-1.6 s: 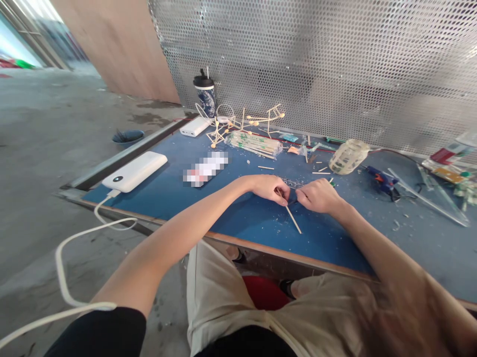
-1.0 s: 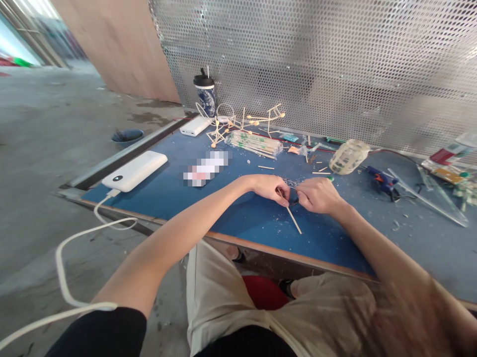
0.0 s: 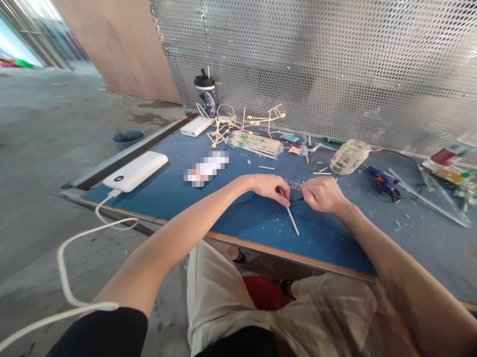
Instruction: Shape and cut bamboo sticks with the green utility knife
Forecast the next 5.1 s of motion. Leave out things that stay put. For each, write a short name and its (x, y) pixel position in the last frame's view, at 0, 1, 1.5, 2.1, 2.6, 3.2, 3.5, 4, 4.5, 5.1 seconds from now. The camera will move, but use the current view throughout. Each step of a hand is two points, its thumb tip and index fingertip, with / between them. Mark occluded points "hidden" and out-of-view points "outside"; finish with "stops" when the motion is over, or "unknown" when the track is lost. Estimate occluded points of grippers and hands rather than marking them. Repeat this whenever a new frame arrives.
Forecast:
green utility knife: (300, 200) (310, 176) stops
left hand: (290, 208)/(286, 205) (300, 169)/(299, 169) stops
right hand: (297, 197)/(303, 193) (302, 175)/(305, 172) stops

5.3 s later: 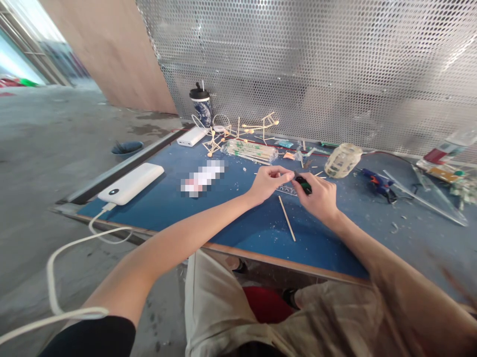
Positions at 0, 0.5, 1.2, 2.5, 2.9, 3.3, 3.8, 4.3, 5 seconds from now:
long bamboo stick: (287, 218) (287, 218) (287, 218) (292, 218) (279, 235) (277, 237) (276, 237) (278, 239) (279, 241)
green utility knife: (305, 184) (306, 184) (302, 181) (320, 173) (311, 199) (303, 223) (299, 233) stops
left hand: (295, 175)/(292, 180) (291, 166)/(291, 166) (293, 170)/(290, 173) (285, 209)/(285, 211) (273, 224)/(278, 225) (273, 225)/(277, 227) stops
right hand: (294, 182)/(296, 179) (295, 181)/(298, 178) (294, 184)/(299, 172) (313, 171)/(311, 175) (309, 207)/(295, 198) (297, 232)/(290, 223) (296, 236)/(296, 229) unknown

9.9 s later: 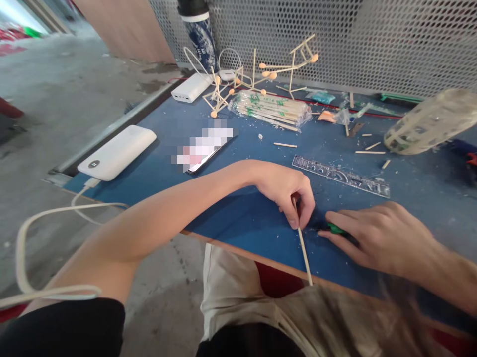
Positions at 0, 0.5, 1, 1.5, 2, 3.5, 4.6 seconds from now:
green utility knife: (337, 229) (338, 230) (333, 231) (342, 232) (377, 249) (371, 254) hidden
right hand: (327, 235)/(333, 228) (328, 237)/(331, 226) (325, 236)/(331, 230) (331, 235)/(340, 230) (341, 241)/(340, 240) (350, 241)/(328, 232) unknown

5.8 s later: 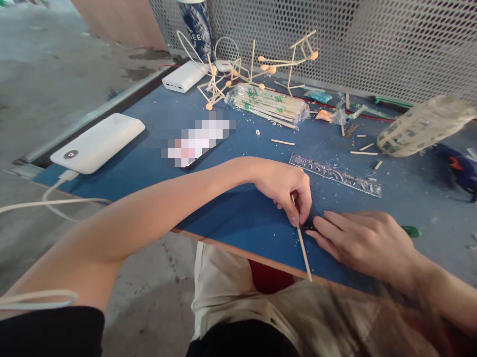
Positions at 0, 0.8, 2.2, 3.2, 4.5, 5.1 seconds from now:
green utility knife: (359, 229) (360, 232) (333, 221) stops
right hand: (313, 234)/(327, 235) (311, 237)/(325, 236) (319, 230)/(319, 213) (319, 225)/(327, 216) (324, 225)/(330, 218) (318, 228)/(327, 221)

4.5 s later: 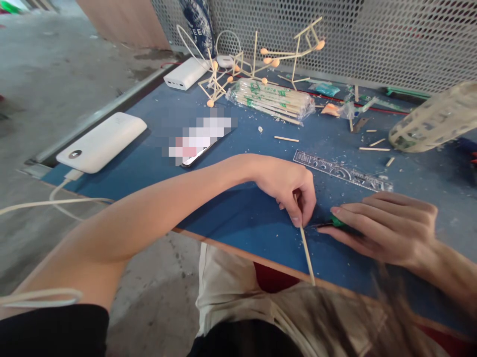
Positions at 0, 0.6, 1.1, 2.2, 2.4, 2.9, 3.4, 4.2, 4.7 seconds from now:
green utility knife: (340, 223) (339, 224) (348, 225) (338, 227) (336, 227) (336, 228) (363, 229) (338, 224) (341, 224)

